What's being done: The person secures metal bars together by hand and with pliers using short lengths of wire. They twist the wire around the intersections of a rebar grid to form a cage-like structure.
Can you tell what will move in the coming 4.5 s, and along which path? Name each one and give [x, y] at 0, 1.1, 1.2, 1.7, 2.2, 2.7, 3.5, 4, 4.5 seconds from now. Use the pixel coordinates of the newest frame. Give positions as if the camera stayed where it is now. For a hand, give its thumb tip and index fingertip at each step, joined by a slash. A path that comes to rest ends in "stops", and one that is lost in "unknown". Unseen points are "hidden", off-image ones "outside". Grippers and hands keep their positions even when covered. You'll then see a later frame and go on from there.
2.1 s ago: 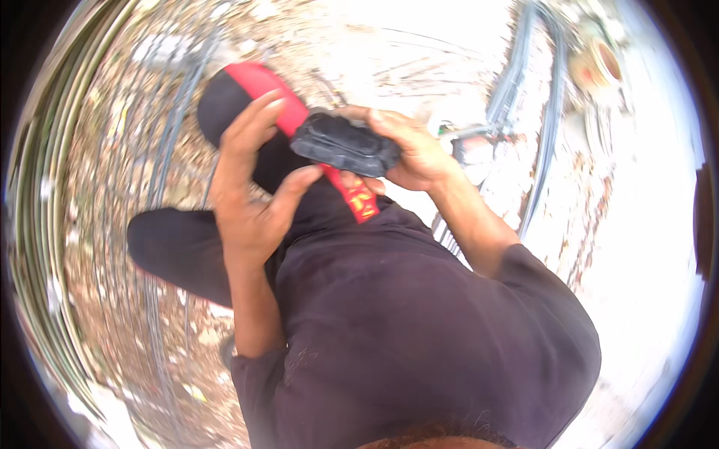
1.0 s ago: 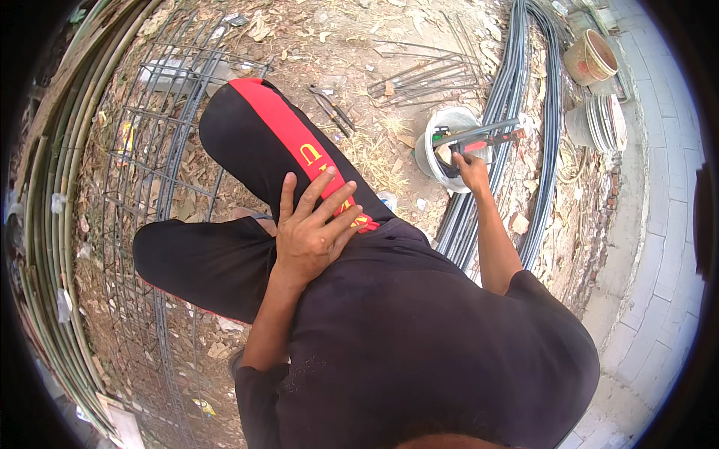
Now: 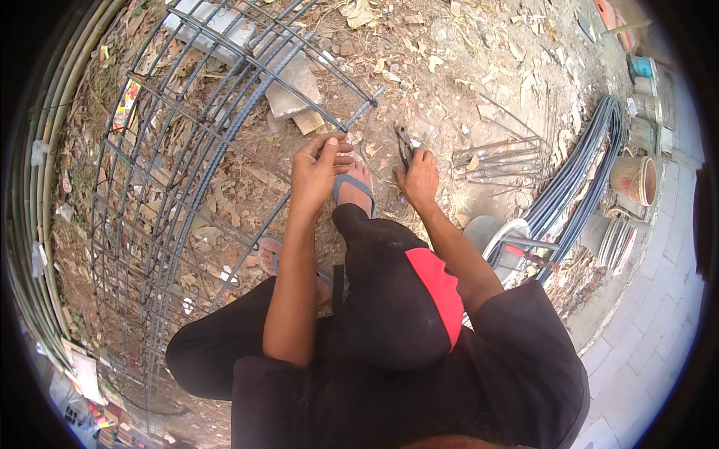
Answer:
metal pliers with dark handles: [406, 148] [407, 103] [406, 104] [409, 116] [407, 107] [411, 118] [422, 116] [407, 99] [412, 98]
left hand: [335, 139]/[343, 136] [368, 80]/[363, 86] [367, 81]/[362, 87] [364, 81]/[359, 84] [370, 78]/[363, 87] [364, 85]/[360, 87] [366, 80]/[363, 84] stops
right hand: [400, 167]/[419, 153] [451, 108]/[433, 110] [445, 108]/[432, 110] [433, 148]/[437, 121] [424, 117]/[435, 115] [427, 135]/[439, 122] [425, 106]/[439, 137] [432, 93]/[425, 78] [436, 101]/[437, 84]

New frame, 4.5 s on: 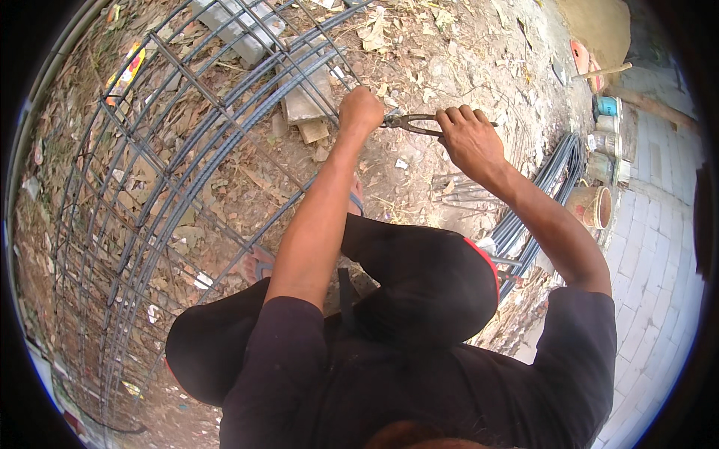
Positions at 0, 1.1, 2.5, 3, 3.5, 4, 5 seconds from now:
metal pliers with dark handles: [425, 123] [401, 164] [408, 172] stops
long steel rebar rod: hidden hidden hidden [176, 198] [191, 199] [208, 221] [199, 213]
short piece of tie wire: hidden [401, 174] [389, 193] [408, 188] [396, 191] hidden hidden
left hand: [376, 98]/[366, 105] [405, 170]/[390, 166] [387, 183]/[379, 185] [270, 109]/[265, 96] [304, 133]/[292, 122] [317, 122]/[314, 120] [312, 104]/[306, 107]
right hand: [442, 129]/[445, 115] [408, 180]/[405, 161] [401, 193]/[397, 198] [411, 188]/[404, 190] [399, 193]/[395, 194] [390, 175]/[386, 174] [405, 165]/[398, 160]

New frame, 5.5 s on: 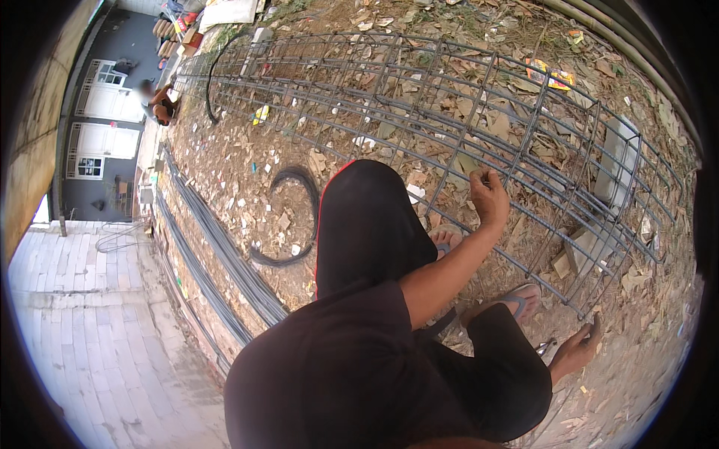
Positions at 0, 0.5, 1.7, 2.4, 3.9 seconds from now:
long steel rebar rod: [477, 172] [464, 179] [486, 177] [523, 185] [487, 186]
left hand: [494, 169]/[491, 174] [471, 175]/[471, 183] [511, 182]/[497, 172] [592, 254]/[579, 239] [609, 281]/[610, 274]
right hand: [591, 326]/[599, 315] [598, 271]/[607, 255] [619, 313]/[624, 302] [588, 299]/[584, 302] [611, 274]/[620, 269]

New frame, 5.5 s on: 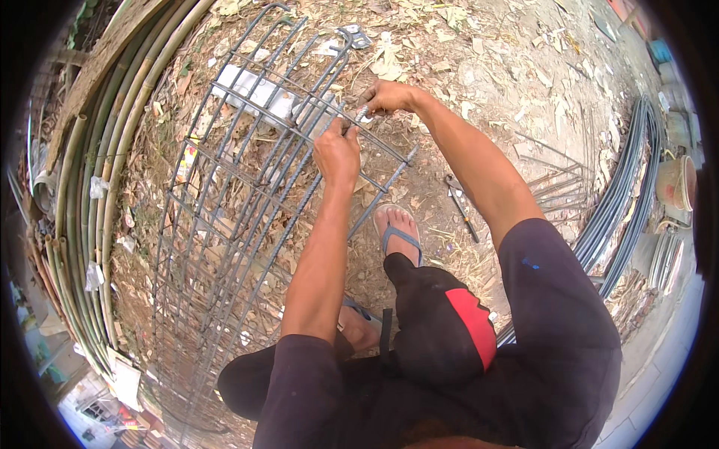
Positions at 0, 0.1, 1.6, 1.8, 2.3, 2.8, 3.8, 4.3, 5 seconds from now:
metal pliers with dark handles: [460, 205] [460, 205] [460, 205] [460, 205] [460, 205] [462, 194] [423, 97] [391, 78] [381, 86]
long steel rebar rod: [271, 219] [271, 217] [278, 234] [282, 233] [282, 229] [273, 250] [278, 246] stops
short piece of tie wire: [359, 112] [359, 112] [352, 97] [358, 108] [357, 109] [361, 112] [361, 112] [358, 109] [355, 112]
left hand: [354, 128]/[346, 127] [354, 128]/[346, 127] [358, 124]/[360, 125] [360, 124]/[361, 124] [359, 122]/[360, 118] [327, 160]/[318, 160] [339, 138]/[335, 149] [342, 136]/[340, 150] [342, 135]/[341, 152]
right hand: [359, 112]/[359, 109] [364, 117]/[364, 118] [345, 85]/[351, 79] [352, 102]/[360, 96] [354, 116]/[358, 108] [455, 207]/[467, 187] [446, 100]/[435, 92] [411, 72]/[388, 58] [394, 85]/[385, 67]

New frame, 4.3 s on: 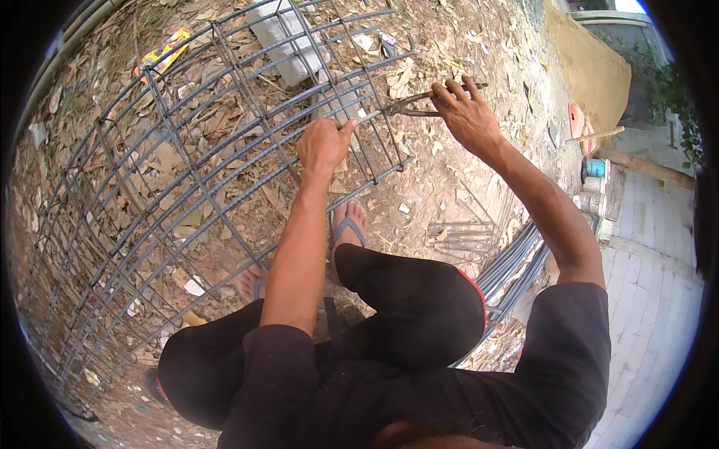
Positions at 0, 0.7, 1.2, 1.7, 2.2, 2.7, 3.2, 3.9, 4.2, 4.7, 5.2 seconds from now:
metal pliers with dark handles: [427, 103] [422, 105] [417, 102] [417, 103] [420, 103] [428, 114] [427, 115] [426, 132] [441, 174] [429, 179] [429, 179]
long steel rebar rod: [228, 205] [228, 206] [229, 207] [232, 209] [232, 207] [232, 205] [232, 203] [216, 192] [216, 193] [214, 195] [216, 189]
left hand: [356, 124]/[338, 135] [356, 123]/[339, 137] [358, 125]/[339, 138] [357, 122]/[340, 134] [359, 123]/[341, 137] [358, 124]/[341, 136] [356, 123]/[339, 134] [339, 125]/[324, 126] [340, 129]/[325, 130] [339, 130]/[325, 130] [347, 111]/[333, 106]
right hand: [447, 109]/[435, 89] [434, 111]/[434, 95] [437, 98]/[435, 94] [438, 98]/[436, 98] [440, 103]/[433, 87] [429, 129]/[448, 123] [422, 125]/[451, 129] [444, 146]/[440, 138] [448, 173]/[452, 161] [408, 125]/[411, 123] [421, 110]/[422, 114]

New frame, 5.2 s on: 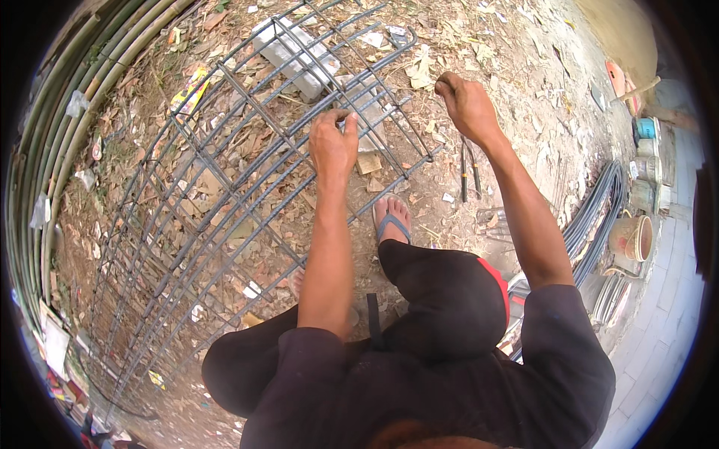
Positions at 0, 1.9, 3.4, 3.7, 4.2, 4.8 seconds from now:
left hand: [361, 113]/[349, 110] [357, 132]/[345, 139] [362, 135]/[354, 131] [364, 132]/[356, 130] stops
right hand: [434, 97]/[438, 100] [379, 150]/[384, 146] [370, 111]/[369, 110] [368, 115]/[364, 110] [377, 134]/[367, 115] [382, 129]/[375, 122]

